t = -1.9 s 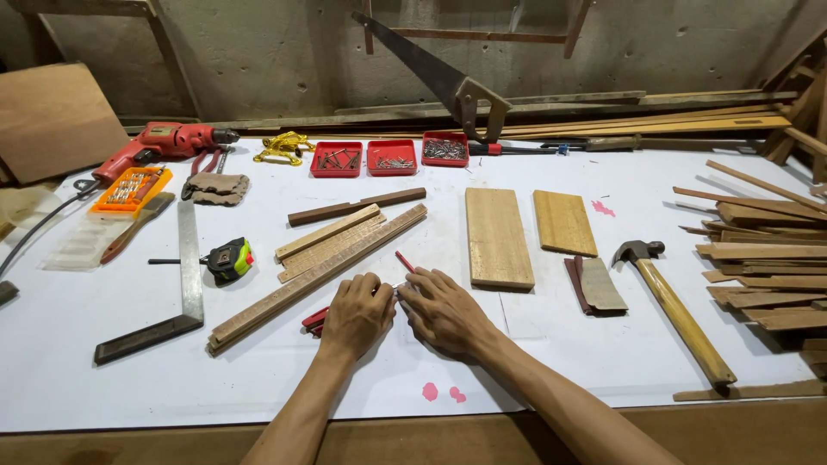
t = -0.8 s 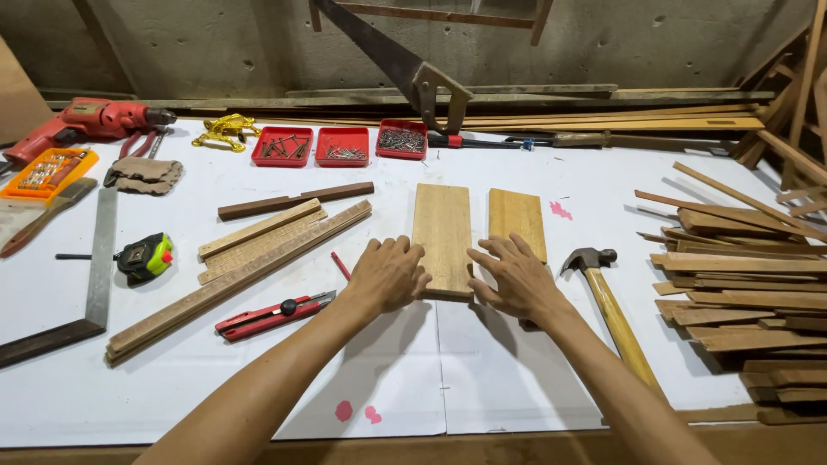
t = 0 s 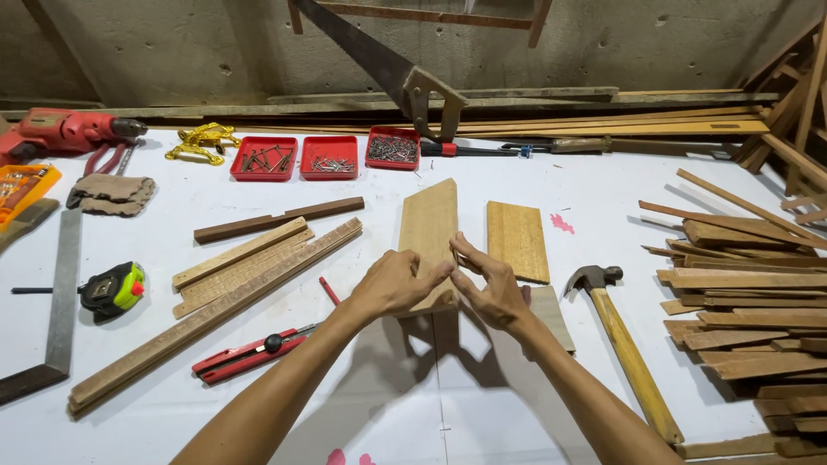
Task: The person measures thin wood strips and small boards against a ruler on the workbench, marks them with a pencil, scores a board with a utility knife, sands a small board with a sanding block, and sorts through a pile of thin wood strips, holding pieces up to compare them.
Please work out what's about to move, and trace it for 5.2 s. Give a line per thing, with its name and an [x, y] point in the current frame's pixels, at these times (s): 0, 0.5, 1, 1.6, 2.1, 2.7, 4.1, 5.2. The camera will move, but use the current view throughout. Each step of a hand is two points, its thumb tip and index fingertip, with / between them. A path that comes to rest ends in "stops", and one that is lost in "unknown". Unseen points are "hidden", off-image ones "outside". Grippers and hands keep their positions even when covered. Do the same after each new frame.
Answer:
long thick wooden board: [428, 245] [439, 239] [428, 253] [426, 276] [419, 284] [415, 285] [415, 285] [437, 288]
folded sandpaper: [549, 318] [549, 318] [549, 318] [549, 318] [549, 318] [549, 318] [402, 277] [329, 278]
left hand: [451, 270]/[413, 283] [415, 293]/[420, 252] [402, 269]/[392, 284] [378, 268]/[372, 269] [374, 283]/[361, 273] [438, 300]/[434, 266] [387, 280]/[407, 254] [358, 280]/[368, 256]
right hand: [452, 274]/[455, 238] [451, 278]/[465, 231] [441, 313]/[462, 224] [435, 330]/[442, 241] [425, 332]/[428, 257] [481, 305]/[486, 245] [416, 298]/[415, 259] [386, 325]/[391, 263]

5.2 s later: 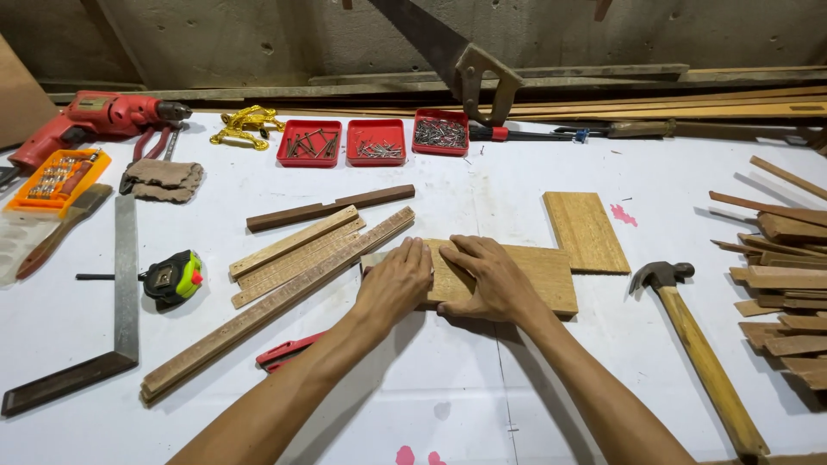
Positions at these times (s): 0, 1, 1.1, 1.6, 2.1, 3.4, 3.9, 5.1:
folded sandpaper: [385, 265] [381, 294] [380, 275] [381, 295] [380, 282] [379, 263] [385, 272] [389, 253]
left hand: [412, 267]/[422, 242] [412, 307]/[425, 279] [410, 284]/[422, 259] [413, 304]/[425, 277] [412, 287]/[420, 264] [418, 270]/[420, 256] [416, 276]/[425, 254] [422, 261]/[425, 246]

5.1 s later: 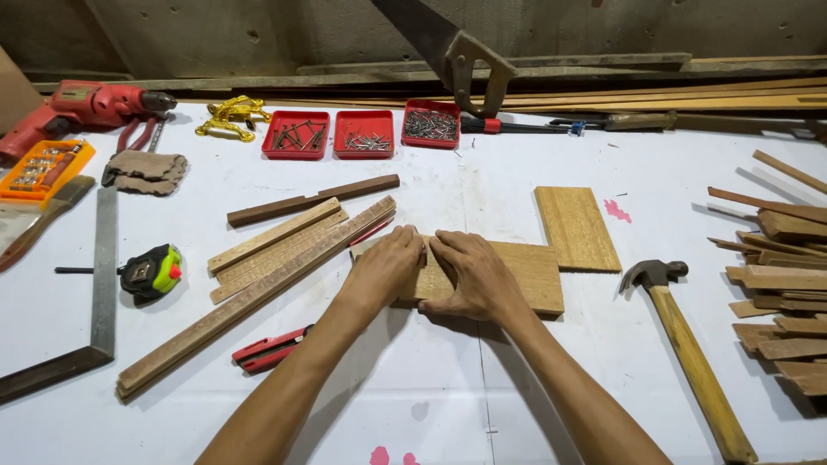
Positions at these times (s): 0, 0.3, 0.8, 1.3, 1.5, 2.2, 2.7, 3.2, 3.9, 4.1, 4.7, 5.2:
long thick wooden board: [483, 275] [481, 278] [483, 274] [480, 276] [482, 276] [479, 275] [472, 275] [474, 274] [467, 283] [473, 274] stops
folded sandpaper: [370, 251] [364, 298] [368, 248] [364, 300] [369, 267] [361, 304] [387, 262] [392, 217] [383, 226] [392, 244] [417, 238] [414, 275]
left hand: [404, 258]/[409, 243] [399, 310]/[410, 284] [405, 249]/[413, 229] [401, 312]/[414, 286] [407, 274]/[414, 250] [407, 312]/[412, 284] [384, 228]/[384, 237] [394, 218]/[393, 242] [387, 225]/[386, 258] [394, 249]/[391, 279] [414, 244]/[400, 255] [394, 280]/[392, 264]
right hand: [424, 311]/[435, 239] [425, 312]/[435, 242] [420, 310]/[436, 235] [422, 312]/[436, 240] [422, 311]/[435, 240] [424, 310]/[437, 238] [416, 313]/[432, 240] [415, 311]/[431, 238] [406, 320]/[422, 247] [416, 310]/[429, 240] stops

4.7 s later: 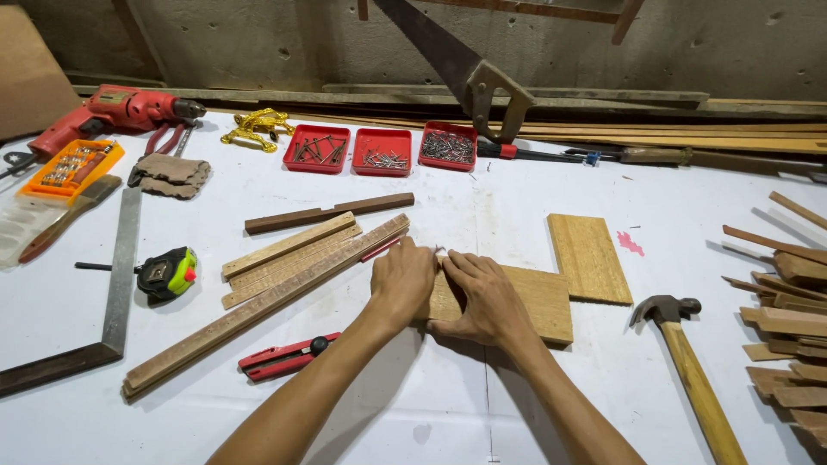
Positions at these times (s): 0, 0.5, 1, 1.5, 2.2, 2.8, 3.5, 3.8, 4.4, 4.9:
long thick wooden board: [491, 301] [492, 300] [497, 295] [495, 304] [496, 294] [488, 290] [490, 296] [486, 286] [488, 296] [488, 285]
folded sandpaper: [433, 258] [429, 294] [423, 313] [428, 263] [426, 271] [569, 308] [549, 283] [542, 313] [546, 293] [544, 291]
left hand: [430, 264]/[415, 274] [409, 298]/[407, 283] [412, 324]/[408, 313] [416, 271]/[413, 267] [428, 277]/[425, 270] [567, 302]/[567, 314] [513, 296]/[515, 277] [510, 286]/[513, 270] [513, 291]/[518, 276] [513, 279]/[516, 269]
right hand: [433, 329]/[449, 259] [431, 333]/[452, 260] [435, 332]/[458, 256] [433, 336]/[451, 264] [437, 320]/[451, 273] [569, 339]/[575, 269] [557, 300]/[557, 272] [554, 337]/[548, 303] [555, 310]/[545, 283] [556, 309]/[552, 280]

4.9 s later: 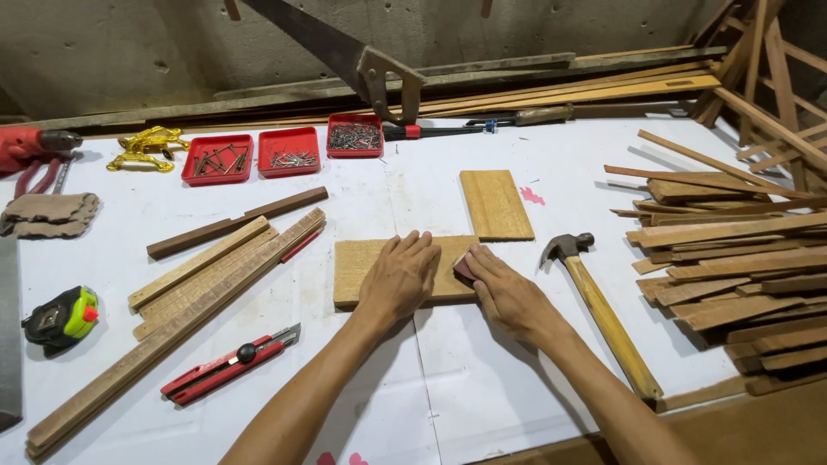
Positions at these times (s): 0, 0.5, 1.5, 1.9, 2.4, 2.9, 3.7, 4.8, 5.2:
folded sandpaper: [465, 266] [464, 268] [464, 265] [469, 277] [458, 240] [468, 281] [467, 285] [497, 275] hidden
left hand: [434, 260]/[437, 250] [432, 276]/[436, 255] [431, 273]/[436, 232] [431, 275]/[437, 232] [430, 278]/[436, 233] [433, 277]/[437, 239] [433, 274]/[435, 242] [432, 269]/[434, 233] [444, 282]/[425, 239]
right hand: [478, 280]/[472, 254] [474, 281]/[466, 254] [472, 280]/[459, 256] [480, 292]/[465, 268] [467, 256]/[455, 239] [480, 298]/[463, 277] [481, 302]/[465, 279] [507, 298]/[508, 266] [482, 307]/[486, 267]

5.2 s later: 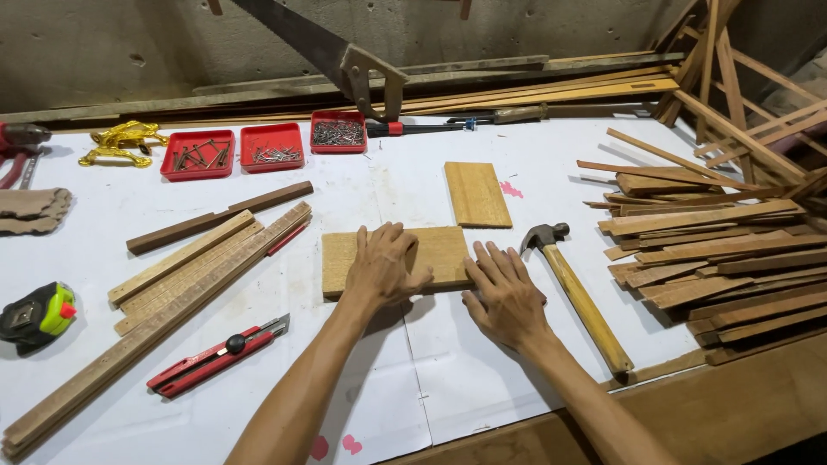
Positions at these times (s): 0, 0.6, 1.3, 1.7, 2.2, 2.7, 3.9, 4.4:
long thick wooden board: [395, 261] [413, 243] [397, 226] [396, 221] [387, 220] stops
short pale wood strip: [181, 256] [181, 256] [181, 256] [181, 256] [181, 256] [188, 244] [218, 170] [296, 186]
left hand: [429, 273]/[410, 233] [367, 247]/[364, 246] [364, 242]/[350, 219] [367, 238]/[356, 192] [277, 243]/[264, 192] [163, 259]/[147, 252] [233, 196]/[255, 200] [288, 192]/[298, 198]
right hand: [466, 296]/[469, 257] [446, 243]/[448, 233] [426, 241]/[428, 200] [429, 242]/[425, 188] [344, 233]/[333, 179] [223, 238]/[208, 219] [270, 221]/[270, 208] [343, 212]/[341, 207]

